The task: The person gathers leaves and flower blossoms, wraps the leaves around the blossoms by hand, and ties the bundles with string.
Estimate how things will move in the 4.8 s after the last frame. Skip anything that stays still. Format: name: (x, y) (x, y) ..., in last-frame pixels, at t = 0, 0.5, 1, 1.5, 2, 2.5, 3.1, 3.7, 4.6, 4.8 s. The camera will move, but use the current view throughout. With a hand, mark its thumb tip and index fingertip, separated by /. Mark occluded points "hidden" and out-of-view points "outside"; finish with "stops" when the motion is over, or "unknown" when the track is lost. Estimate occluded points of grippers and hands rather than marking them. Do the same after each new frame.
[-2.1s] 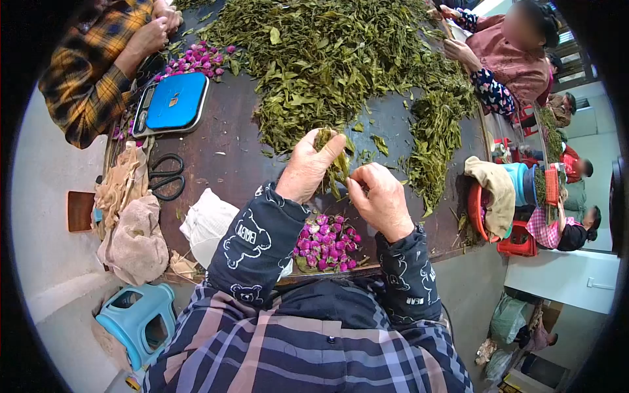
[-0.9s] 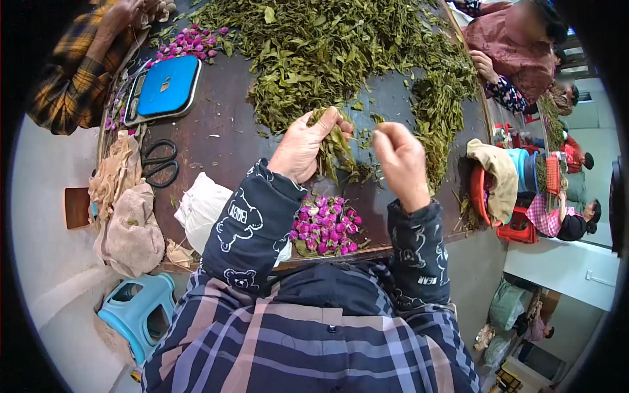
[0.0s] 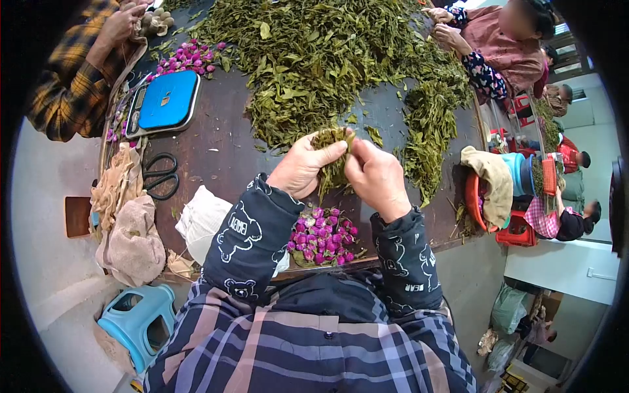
bundle of green tea leaves: (334, 157) (335, 170) (326, 166) (301, 142) (330, 157) (332, 162) (326, 171) (309, 172) (340, 184) (332, 181)
magenta flower blossom: hidden hidden hidden hidden (357, 167) (354, 141) (352, 143) (314, 182) hidden hidden
left hand: (341, 146)/(349, 137) (344, 151)/(348, 141) (343, 150)/(347, 143) (309, 115)/(315, 113) (346, 153)/(351, 143) (346, 151)/(348, 142) (341, 149)/(346, 147) (272, 138)/(331, 145) (345, 184)/(353, 159) (340, 177)/(351, 154)
right hand: (352, 159)/(355, 158) (359, 152)/(360, 144) (414, 135)/(415, 136) (333, 205)/(334, 200) (366, 168)/(360, 173) (362, 152)/(358, 144) (357, 153)/(354, 147) (322, 190)/(324, 191) (350, 198)/(345, 181) (340, 197)/(334, 181)

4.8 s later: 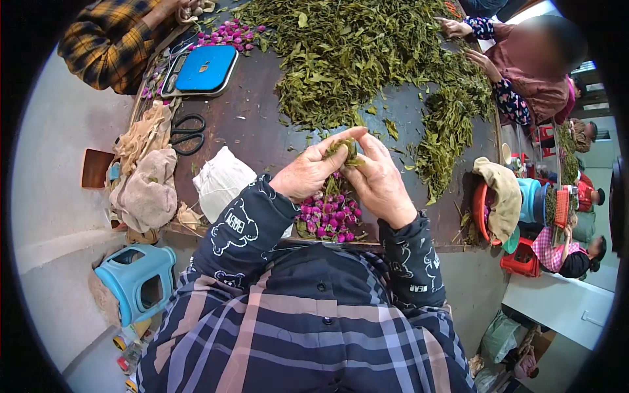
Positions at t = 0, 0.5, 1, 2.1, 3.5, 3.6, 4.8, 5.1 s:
bundle of green tea leaves: (342, 154) (341, 155) (346, 158) (352, 163) (375, 175) (376, 169) (204, 161) (231, 196)
thin white string: hidden hidden hidden hidden hidden hidden (268, 254) (258, 265)
left hand: (349, 149)/(363, 133) (316, 120)/(352, 129) (340, 138)/(356, 138) (347, 180)/(353, 141) (368, 193)/(360, 200) (370, 188)/(361, 183) (192, 170)/(211, 186) (221, 205)/(233, 220)
right hand: (348, 171)/(344, 156) (345, 166)/(347, 151) (342, 170)/(346, 153) (355, 161)/(362, 167) (369, 182)/(369, 179) (369, 174)/(366, 172) (296, 252)/(307, 245) (285, 268)/(295, 263)

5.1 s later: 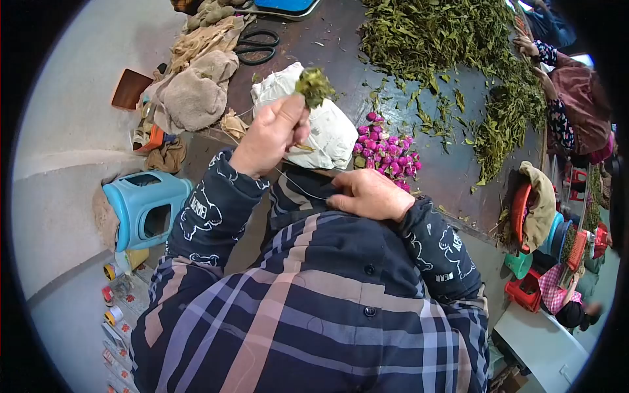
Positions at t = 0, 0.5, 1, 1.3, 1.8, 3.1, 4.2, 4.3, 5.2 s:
bundle of green tea leaves: (312, 90) (296, 113) (317, 110) (284, 62) (290, 163) (400, 15) (428, 84) (425, 90) (428, 105)
thin white string: (303, 191) (298, 186) (353, 219) (313, 203) (291, 204) (475, 151) (441, 141) (446, 153) (445, 146)
left hand: (297, 95)/(302, 119) (281, 122)/(287, 145) (294, 114)/(295, 144) (257, 69)/(268, 100) (280, 168)/(272, 183) (385, 5)/(375, 31) (420, 90)/(405, 104) (415, 100)/(399, 107) (418, 109)/(404, 121)
right hand: (336, 200)/(345, 199) (330, 206)/(336, 207) (423, 177)/(418, 184) (342, 203)/(346, 204) (317, 222)/(330, 227) (535, 318)/(532, 315) (438, 108)/(426, 98) (456, 104)/(450, 93) (450, 95)/(448, 93)

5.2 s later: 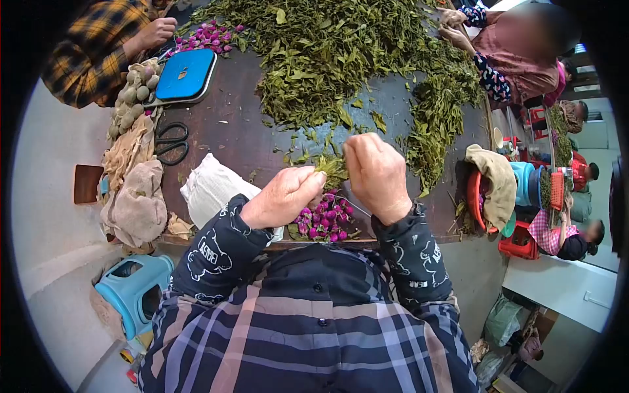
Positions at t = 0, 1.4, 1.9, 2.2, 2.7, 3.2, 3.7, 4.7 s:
bundle of green tea leaves: (329, 170) (313, 154) (308, 148) (316, 156) (327, 168) (350, 188) (352, 185) (358, 218)
thin white string: (356, 206) (355, 213) (312, 199) (320, 252) (347, 161) (355, 241) (350, 237) (348, 192)
left hand: (318, 180)/(309, 196) (303, 159)/(303, 182) (301, 155)/(304, 176) (307, 157)/(315, 178) (318, 168)/(325, 193) (337, 187)/(339, 216) (342, 206)/(336, 222) (332, 216)/(325, 215)
right hand: (351, 147)/(349, 144) (377, 140)/(379, 140) (324, 216)/(327, 219) (336, 218)/(334, 214) (370, 150)/(369, 146) (339, 205)/(332, 175) (343, 193)/(339, 185) (352, 169)/(355, 171)

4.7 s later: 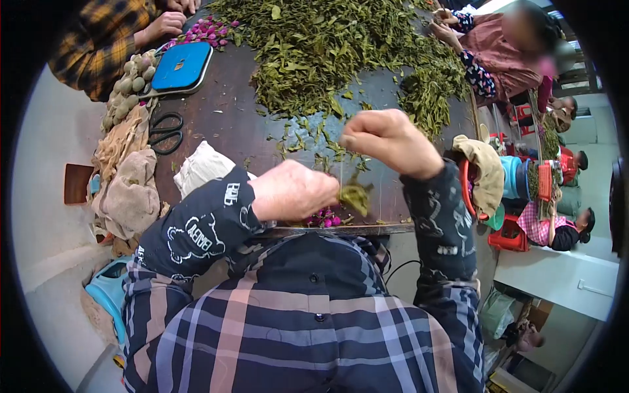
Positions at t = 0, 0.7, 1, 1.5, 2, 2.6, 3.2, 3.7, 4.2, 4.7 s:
bundle of green tea leaves: (353, 196) (347, 176) (323, 141) (331, 155) (349, 215) (349, 201) (318, 107) (330, 131) (329, 139) (318, 99)
thin white string: (343, 169) (331, 162) (317, 167) (324, 184) (336, 196) (334, 189) (344, 189) (357, 204) (356, 203) (307, 174)
left hand: (328, 195)/(321, 194) (320, 181)/(316, 181) (308, 150)/(303, 149) (314, 175)/(306, 175) (326, 208)/(322, 206) (329, 194)/(323, 190) (307, 128)/(305, 138) (313, 145)/(304, 148) (309, 151)/(301, 156) (302, 120)/(296, 128)
right hand: (348, 145)/(350, 147) (334, 162)/(330, 159) (337, 184)/(326, 180) (330, 192)/(319, 186) (341, 188)/(326, 183) (346, 187)/(332, 184) (379, 138)/(376, 125) (378, 133)/(374, 126) (371, 133)/(374, 130) (312, 186)/(311, 141)

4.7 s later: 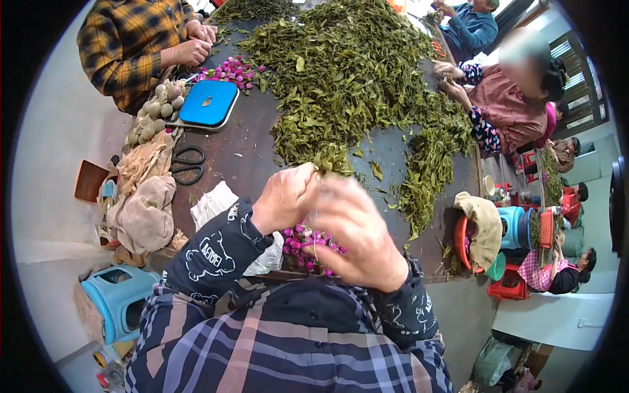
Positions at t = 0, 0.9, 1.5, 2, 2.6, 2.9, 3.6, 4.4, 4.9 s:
bundle of green tea leaves: (330, 162) (316, 153) (291, 131) (287, 134) (327, 174) (330, 166) (337, 160) (382, 181) (465, 149)
thin white string: (314, 231) (338, 213) (325, 240) (308, 246) (322, 202) (324, 220) (347, 239) (369, 257) (432, 237)
left hand: (315, 180)/(309, 187) (306, 170)/(307, 186) (290, 144)/(292, 161) (281, 144)/(284, 160) (328, 168)/(314, 184) (327, 164)/(313, 182) (333, 149)/(317, 167) (371, 225)/(372, 208) (372, 269)/(374, 269)
right hand: (317, 243)/(321, 206) (343, 223)/(336, 208) (370, 324)/(348, 331) (391, 339)/(368, 331) (328, 224)/(327, 228) (345, 218)/(348, 221) (340, 187)/(344, 198) (391, 187)/(386, 187) (467, 157)/(468, 164)

